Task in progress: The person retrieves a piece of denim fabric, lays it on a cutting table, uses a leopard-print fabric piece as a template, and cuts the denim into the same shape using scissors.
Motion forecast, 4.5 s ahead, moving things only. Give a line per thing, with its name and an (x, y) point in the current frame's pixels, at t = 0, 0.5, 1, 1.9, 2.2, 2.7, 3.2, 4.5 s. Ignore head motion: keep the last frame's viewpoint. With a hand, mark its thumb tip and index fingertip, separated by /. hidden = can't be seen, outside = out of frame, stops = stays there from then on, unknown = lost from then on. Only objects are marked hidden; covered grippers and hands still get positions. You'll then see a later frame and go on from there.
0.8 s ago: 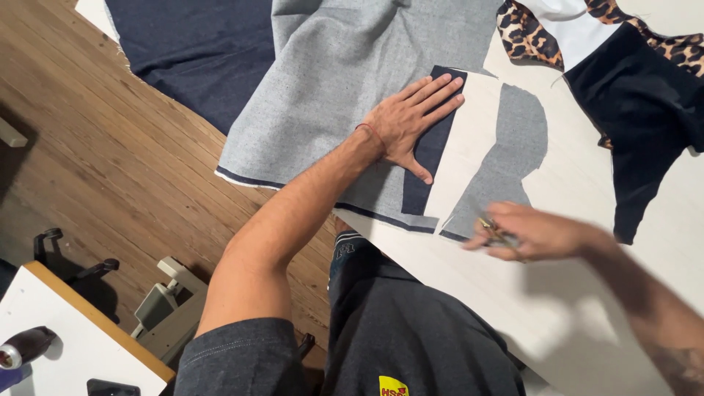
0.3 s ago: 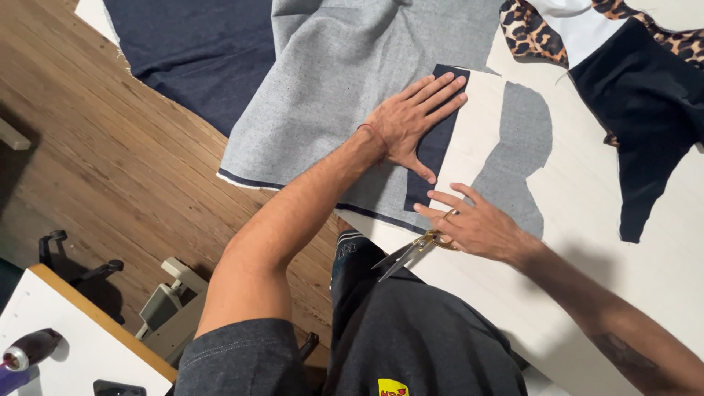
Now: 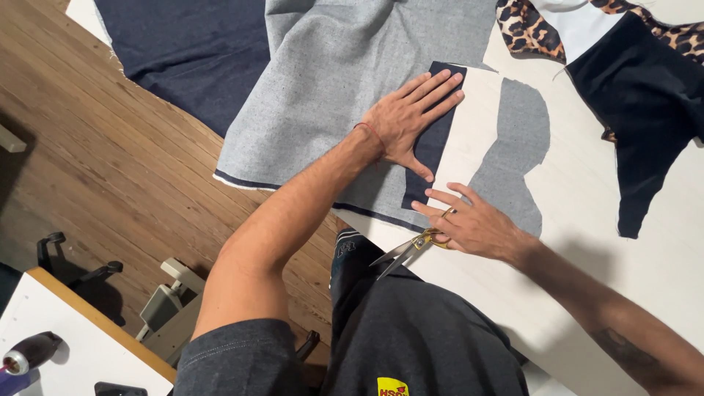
gold-handled scissors: (418, 242) (419, 241) (420, 242) (418, 243) (449, 225) (462, 235) (447, 223) (443, 220)
left hand: (435, 186)/(462, 91) (442, 160)/(462, 86) (449, 125)/(457, 102) (413, 197)/(455, 108) stops
right hand: (431, 236)/(428, 215) (430, 239)/(434, 220) (426, 249)/(436, 223) (427, 256)/(436, 226) (451, 260)/(463, 234) (480, 256)/(499, 258) (460, 241)/(479, 243) (457, 243)/(475, 239)

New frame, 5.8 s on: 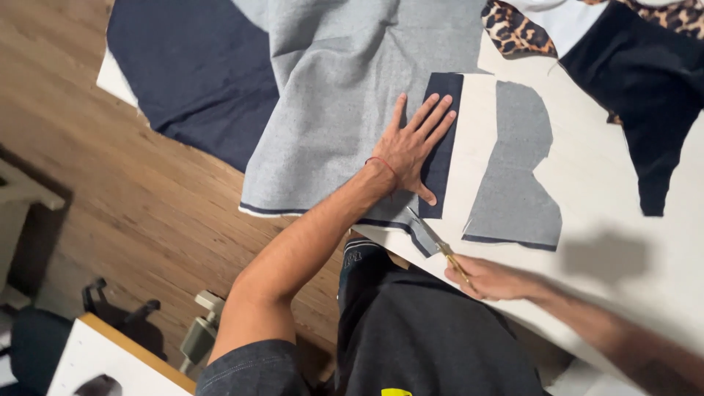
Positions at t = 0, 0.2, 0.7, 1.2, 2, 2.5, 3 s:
gold-handled scissors: (443, 247) (427, 258) (420, 256) (423, 250) (422, 246) (423, 243) (423, 237)
left hand: (428, 206)/(456, 113) (426, 208)/(454, 116) (429, 206)/(453, 117) (429, 206)/(455, 116) (431, 208)/(454, 117) (431, 167)/(452, 115) (427, 166)/(452, 116)
right hand: (444, 271)/(451, 281) (420, 283)/(420, 278) (412, 273)/(412, 287) (411, 269)/(412, 281) (410, 265)/(412, 274) (412, 263)/(412, 273) (416, 248)/(411, 262)

